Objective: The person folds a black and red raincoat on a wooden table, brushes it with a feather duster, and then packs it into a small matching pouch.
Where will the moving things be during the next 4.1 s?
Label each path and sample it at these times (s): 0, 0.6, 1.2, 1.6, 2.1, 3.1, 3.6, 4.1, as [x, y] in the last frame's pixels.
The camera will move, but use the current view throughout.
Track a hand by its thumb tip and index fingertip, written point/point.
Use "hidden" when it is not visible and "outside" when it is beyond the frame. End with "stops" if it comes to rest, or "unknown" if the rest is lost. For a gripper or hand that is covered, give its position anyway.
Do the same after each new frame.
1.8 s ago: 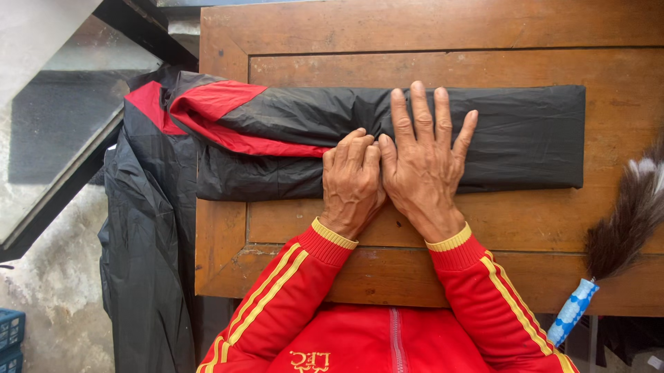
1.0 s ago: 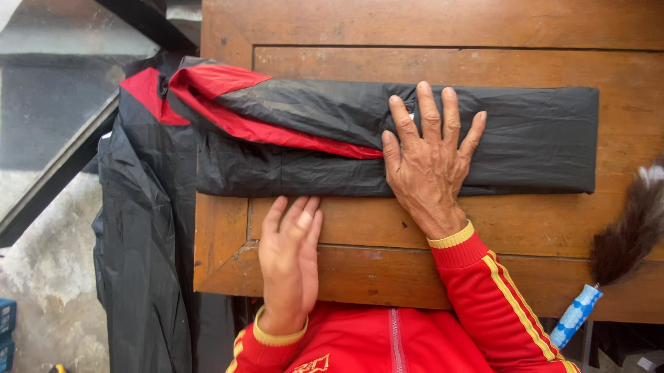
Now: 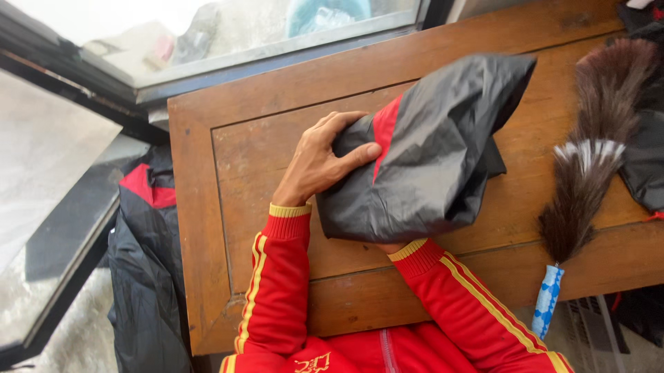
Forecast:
black and red folded raincoat: [420, 155] [391, 140] [390, 143] [382, 146] [384, 151] [386, 156] [393, 152] [393, 151]
left hand: [381, 154]/[369, 116] [352, 140]/[336, 126] [391, 119]/[366, 108] [392, 107]/[365, 120] [391, 108]/[369, 132] [402, 120]/[370, 123] [434, 96]/[404, 125] [427, 95]/[408, 101]
right hand: [374, 166]/[383, 125] [502, 137]/[466, 97] [447, 115]/[444, 96] [409, 111]/[436, 111] [427, 109]/[488, 69] [433, 135]/[485, 100] [446, 131]/[448, 146] [421, 178]/[457, 153]

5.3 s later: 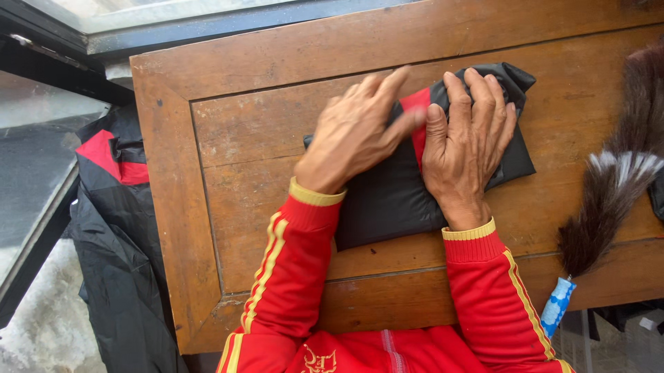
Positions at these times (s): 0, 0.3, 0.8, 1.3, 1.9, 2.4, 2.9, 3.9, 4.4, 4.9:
black and red folded raincoat: [420, 161] [418, 166] [449, 145] [376, 164] [370, 163] [367, 173] [367, 169] [380, 158] stops
left hand: [428, 120]/[410, 76] [383, 203]/[359, 130] [372, 159]/[377, 189] [380, 255]/[352, 202] [380, 227]/[362, 186] [381, 230]/[395, 210] [356, 183]/[355, 171] [356, 163]/[340, 117] [381, 169]/[365, 124] [460, 221]/[458, 178]
right hand: [434, 114]/[450, 80] [410, 130]/[431, 85] [476, 140]/[453, 127] [388, 227]/[428, 182] [422, 227]/[496, 178] [452, 214]/[476, 211] [364, 162]/[368, 127] [355, 151]/[363, 111] [382, 155]/[391, 115] [523, 231]/[553, 196]

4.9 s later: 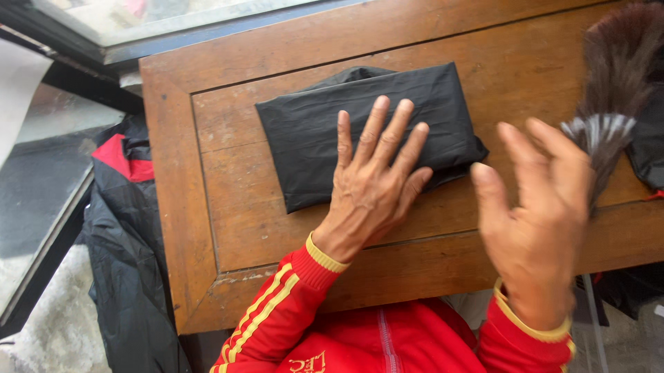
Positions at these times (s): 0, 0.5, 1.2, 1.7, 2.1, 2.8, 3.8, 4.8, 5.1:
feather duster with blue handle: [602, 135] [602, 135] [576, 131] [371, 117] [370, 131] [327, 129] [332, 118] [412, 135] [445, 132]
left hand: [432, 174]/[426, 132] [542, 242]/[566, 189] [432, 153]/[439, 132] [365, 152]/[349, 115] [355, 153]/[343, 116] [224, 112]/[230, 92] [343, 176]/[335, 132] [380, 197]/[372, 158] [419, 202]/[380, 169]
right hand: [484, 170]/[507, 133] [547, 210]/[591, 179] [561, 216]/[583, 178] [395, 186]/[395, 143] [397, 203]/[387, 161] [357, 192]/[353, 150] [385, 191]/[367, 150] [422, 212]/[422, 164] [449, 207]/[454, 164]

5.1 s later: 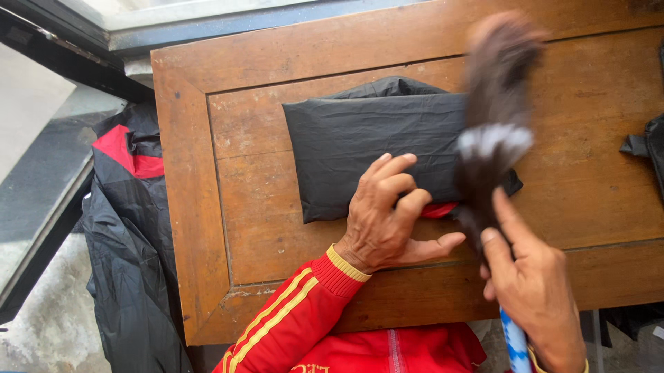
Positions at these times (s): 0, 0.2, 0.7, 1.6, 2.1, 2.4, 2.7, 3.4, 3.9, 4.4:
feather duster with blue handle: [490, 161] [478, 169] [432, 183] [341, 161] [355, 155] [307, 211] [367, 183] [312, 210] [553, 142] [345, 199]
left hand: [465, 241]/[426, 203] [449, 208]/[437, 167] [413, 194]/[418, 209] [438, 216]/[437, 214] [437, 221]/[439, 195] [441, 211]/[430, 212] [437, 223]/[435, 219] [442, 211]/[432, 209] [424, 218]/[401, 147] [281, 171]/[255, 112]
right hand: [489, 241]/[495, 193] [497, 246]/[499, 203] [469, 270]/[462, 222] [385, 248]/[373, 194] [393, 241]/[386, 185] [367, 277]/[345, 235] [395, 266]/[381, 215] [372, 268]/[341, 226] [531, 218]/[554, 174] [390, 274]/[377, 227]

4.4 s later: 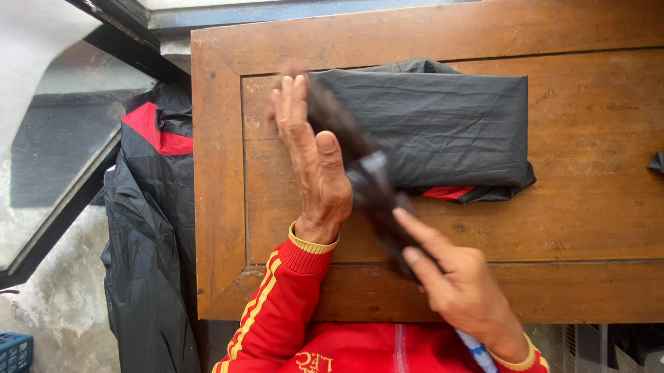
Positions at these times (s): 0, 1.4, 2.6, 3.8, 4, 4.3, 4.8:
feather duster with blue handle: [371, 186] [464, 165] [382, 176] [536, 154] [518, 152] [493, 157] [542, 166]
left hand: [323, 146]/[301, 89] [361, 152]/[342, 100] [419, 170]/[395, 109] [427, 166]/[409, 114] [429, 166]/[411, 116] [427, 165]/[409, 115] [440, 172]/[445, 146]
right hand: [410, 263]/[400, 217] [457, 234]/[466, 188] [403, 257]/[391, 217] [536, 234]/[554, 193] [527, 220]/[535, 182] [502, 237]/[509, 198] [534, 243]/[554, 197]

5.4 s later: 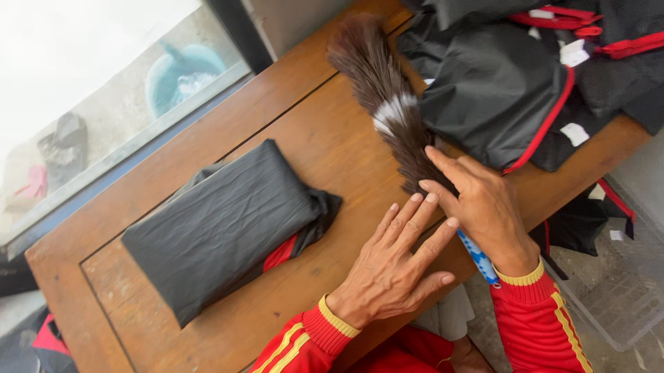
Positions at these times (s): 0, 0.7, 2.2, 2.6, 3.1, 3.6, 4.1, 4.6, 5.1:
black and red folded raincoat: [226, 230] [226, 230] [209, 274] [220, 279] [225, 289] [224, 296] [225, 298] [191, 310] [240, 273]
black pouch with red trim: [496, 98] [559, 136] [317, 245] stops
left hand: [452, 282]/[455, 228] [481, 222]/[478, 184] [206, 325]/[175, 305] [214, 285]/[150, 240] [215, 306]/[186, 263] [215, 313]/[200, 259] [208, 322]/[193, 258] [67, 364]/[86, 314] [208, 362]/[221, 328]
right hand: [428, 188]/[431, 153] [573, 206]/[621, 178] [251, 289]/[280, 245] [236, 273]/[268, 228] [232, 289]/[248, 253] [223, 301]/[221, 265] [236, 301]/[230, 270] [189, 364]/[173, 338] [224, 352]/[219, 358]

